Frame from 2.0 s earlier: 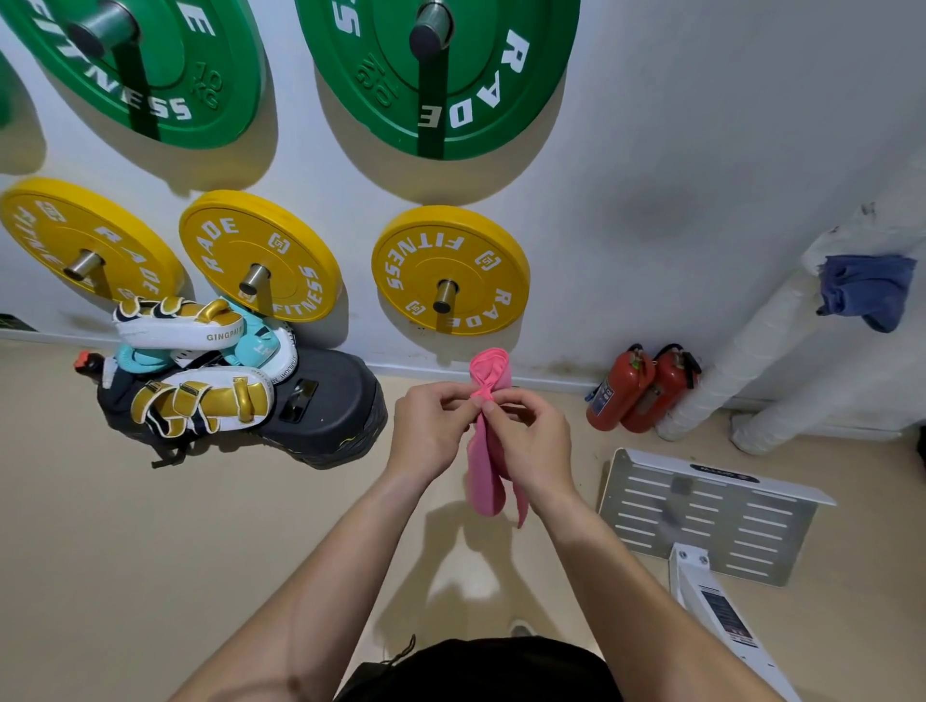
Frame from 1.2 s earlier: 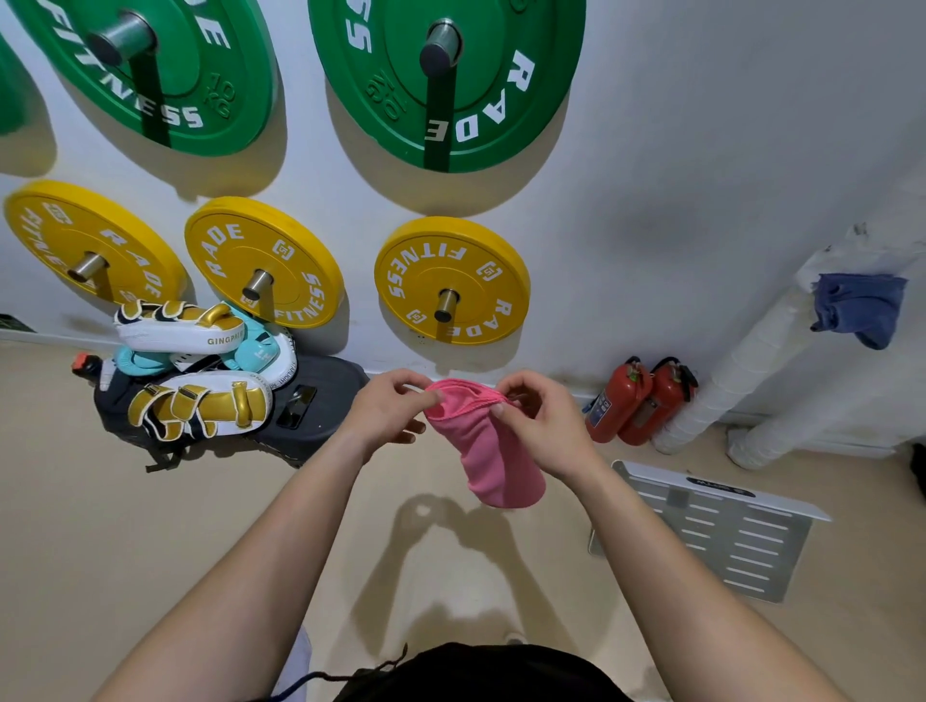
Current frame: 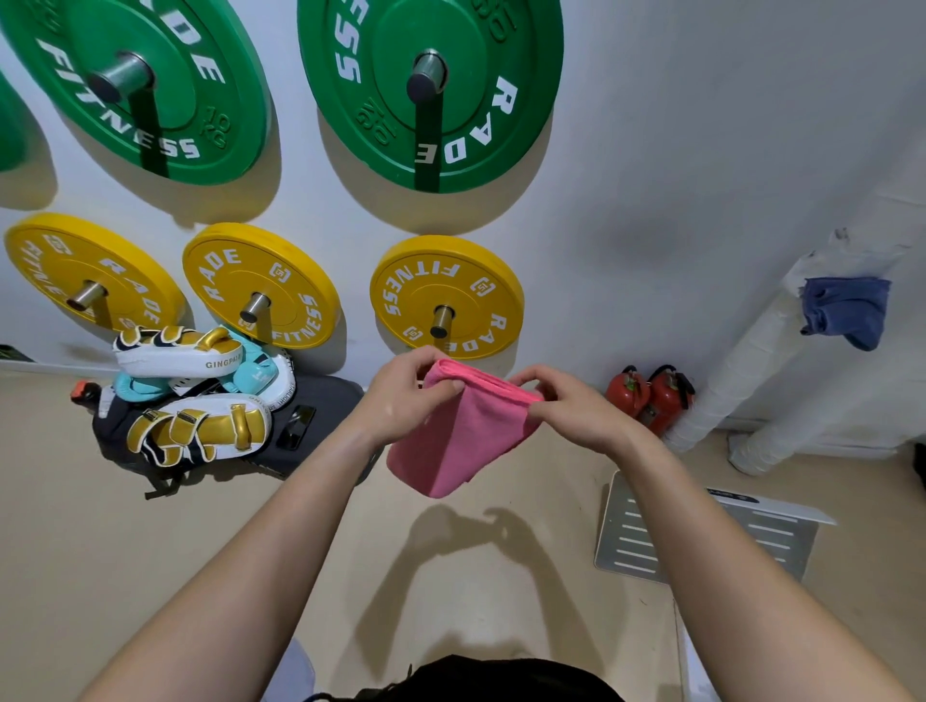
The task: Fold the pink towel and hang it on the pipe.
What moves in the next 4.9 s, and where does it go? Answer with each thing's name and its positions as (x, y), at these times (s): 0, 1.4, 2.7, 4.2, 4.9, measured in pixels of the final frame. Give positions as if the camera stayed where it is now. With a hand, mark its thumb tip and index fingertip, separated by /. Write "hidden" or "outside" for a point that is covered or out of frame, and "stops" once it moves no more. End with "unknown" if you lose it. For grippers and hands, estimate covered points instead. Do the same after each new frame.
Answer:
pink towel: (460, 428) (477, 355) (500, 423) (890, 215) outside
left hand: (461, 382)/(461, 379) (355, 324)/(355, 330) (514, 400)/(509, 401) (877, 150)/(855, 159) outside
right hand: (525, 414)/(507, 394) (606, 315)/(601, 329) (503, 460)/(481, 427) outside outside

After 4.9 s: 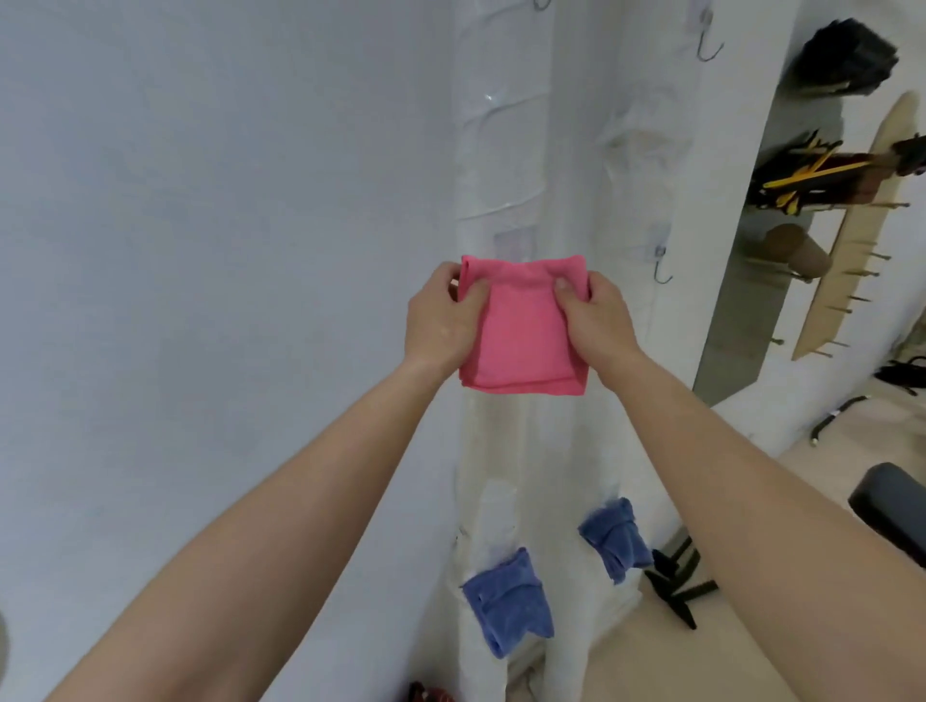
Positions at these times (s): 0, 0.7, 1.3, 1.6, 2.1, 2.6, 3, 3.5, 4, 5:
pink towel: (524, 326) (535, 330) (552, 319) (551, 327) (551, 332) (546, 325) (544, 330) (562, 331) (572, 329) (547, 360)
left hand: (480, 279)/(476, 282) (493, 333)/(485, 336) (494, 300)/(500, 294) (528, 323)/(507, 293) (529, 327)/(508, 310) (513, 337)/(515, 303) (515, 331)/(517, 303) (526, 323)/(529, 292) (531, 305)/(530, 282) (22, 700)/outside
right hand: (559, 277)/(555, 287) (539, 330)/(533, 320) (555, 306)/(558, 268) (543, 334)/(536, 287) (543, 329)/(536, 304) (526, 339)/(531, 296) (526, 335)/(530, 303) (544, 333)/(527, 298) (551, 316)/(540, 282) (132, 643)/(125, 554)

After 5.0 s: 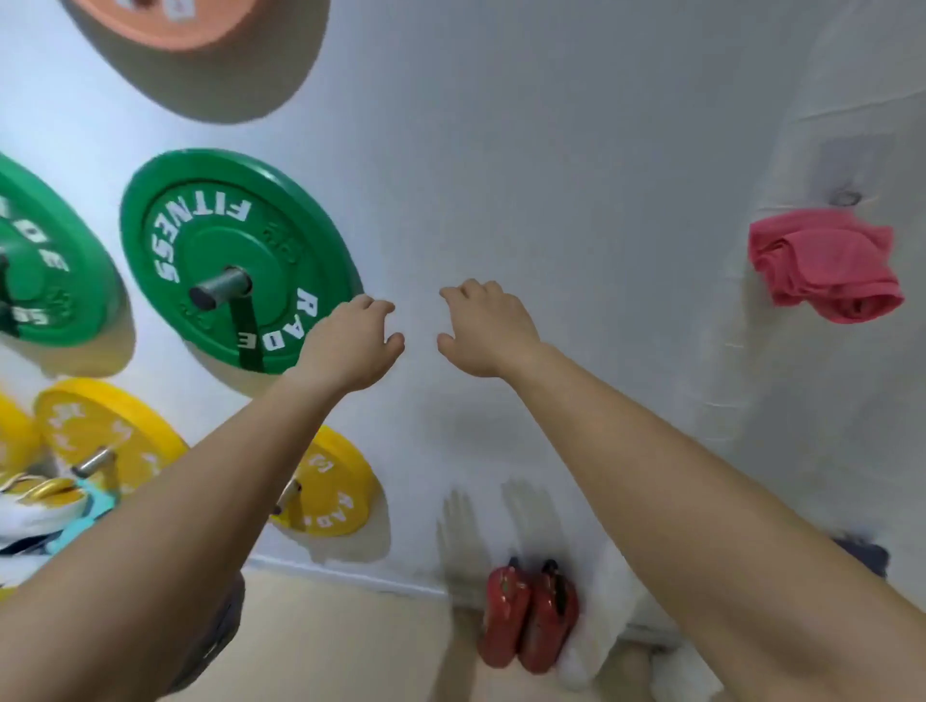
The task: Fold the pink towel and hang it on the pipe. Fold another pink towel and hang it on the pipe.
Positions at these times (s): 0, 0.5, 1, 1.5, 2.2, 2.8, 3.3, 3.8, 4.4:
left hand: (400, 331)/(390, 306) outside outside outside outside outside outside unknown
right hand: (444, 331)/(451, 291) outside outside outside outside outside outside unknown

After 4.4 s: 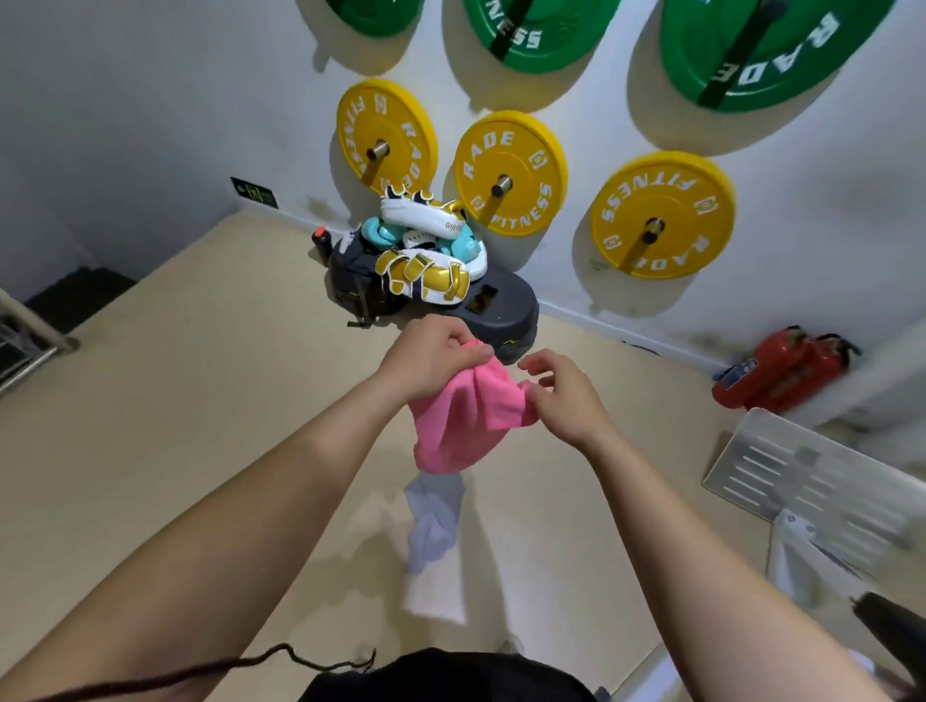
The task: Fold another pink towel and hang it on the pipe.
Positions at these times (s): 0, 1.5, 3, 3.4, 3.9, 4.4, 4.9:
pink towel: (466, 412) (442, 392) (451, 367) (488, 331) (467, 382) (454, 445) (445, 417)
left hand: (489, 347)/(473, 356) (485, 323)/(462, 305) (409, 332)/(415, 330) (378, 353)/(386, 351) (401, 320)/(402, 322) (455, 370)/(448, 367) (440, 374)/(449, 354)
right hand: (530, 386)/(518, 373) (483, 339)/(477, 327) (479, 271)/(481, 273) (582, 230)/(580, 235) (551, 309)/(549, 303) (460, 366)/(458, 365) (454, 365)/(450, 363)

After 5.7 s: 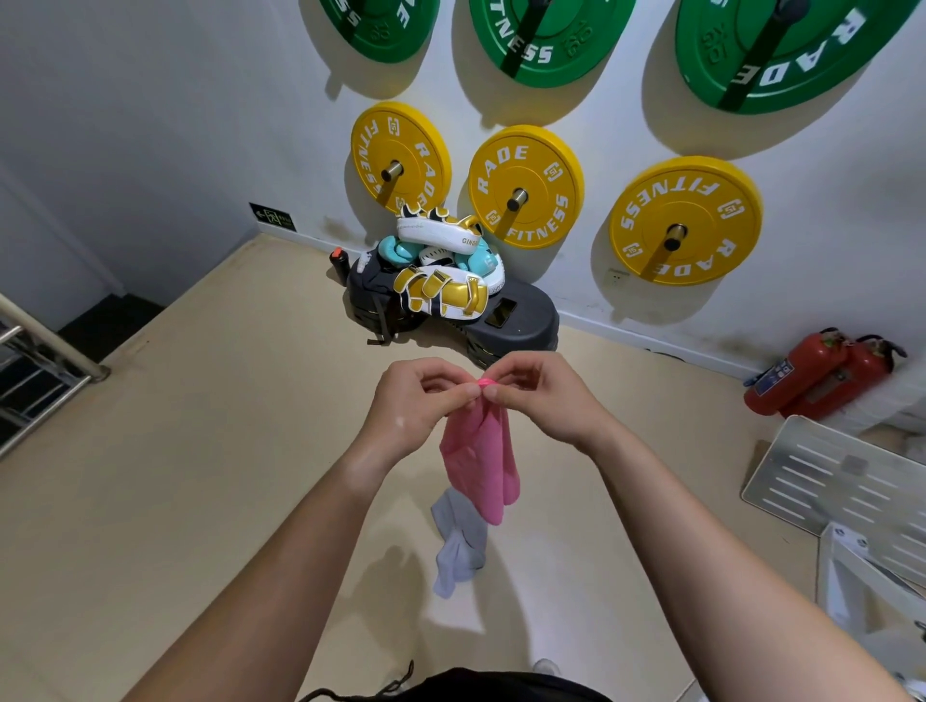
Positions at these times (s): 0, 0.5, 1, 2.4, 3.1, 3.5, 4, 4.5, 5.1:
pink towel: (480, 452) (500, 404) (511, 375) (481, 393) (478, 449) (470, 452) (499, 427) (475, 438) (504, 372)
left hand: (475, 387)/(474, 386) (467, 417)/(472, 402) (404, 410)/(407, 406) (389, 336)/(390, 344) (481, 388)/(470, 394) (468, 409)/(489, 389) (440, 429)/(447, 406) (477, 382)/(467, 342) (483, 413)/(473, 384)
right hand: (487, 389)/(482, 387) (503, 298)/(495, 299) (569, 280)/(562, 281) (596, 326)/(593, 332) (490, 396)/(490, 398) (474, 406)/(480, 400) (514, 372)/(509, 372) (549, 388)/(531, 371) (490, 282)/(483, 287)

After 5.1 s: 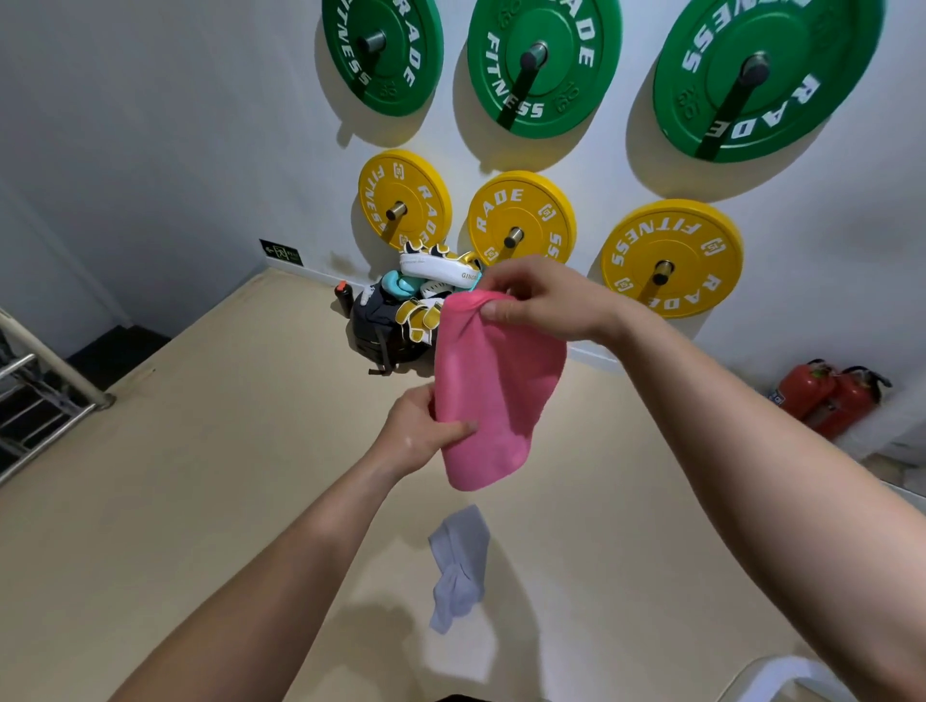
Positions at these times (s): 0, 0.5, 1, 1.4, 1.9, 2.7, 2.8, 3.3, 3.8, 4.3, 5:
pink towel: (495, 388) (495, 388) (491, 416) (484, 431) (461, 430) (668, 422) (722, 414) (905, 340) outside outside outside
left hand: (477, 426)/(468, 401) (399, 391)/(403, 386) (397, 372)/(393, 397) (468, 389)/(474, 406) (469, 394)/(469, 407) (648, 364)/(630, 375) (705, 356)/(683, 371) (888, 289)/(858, 306) outside outside outside
right hand: (482, 307)/(475, 311) (599, 328)/(600, 341) (595, 389)/(589, 400) (497, 395)/(498, 406) (466, 446)/(444, 426) (713, 414)/(714, 406) (787, 403)/(782, 405) outside outside outside outside

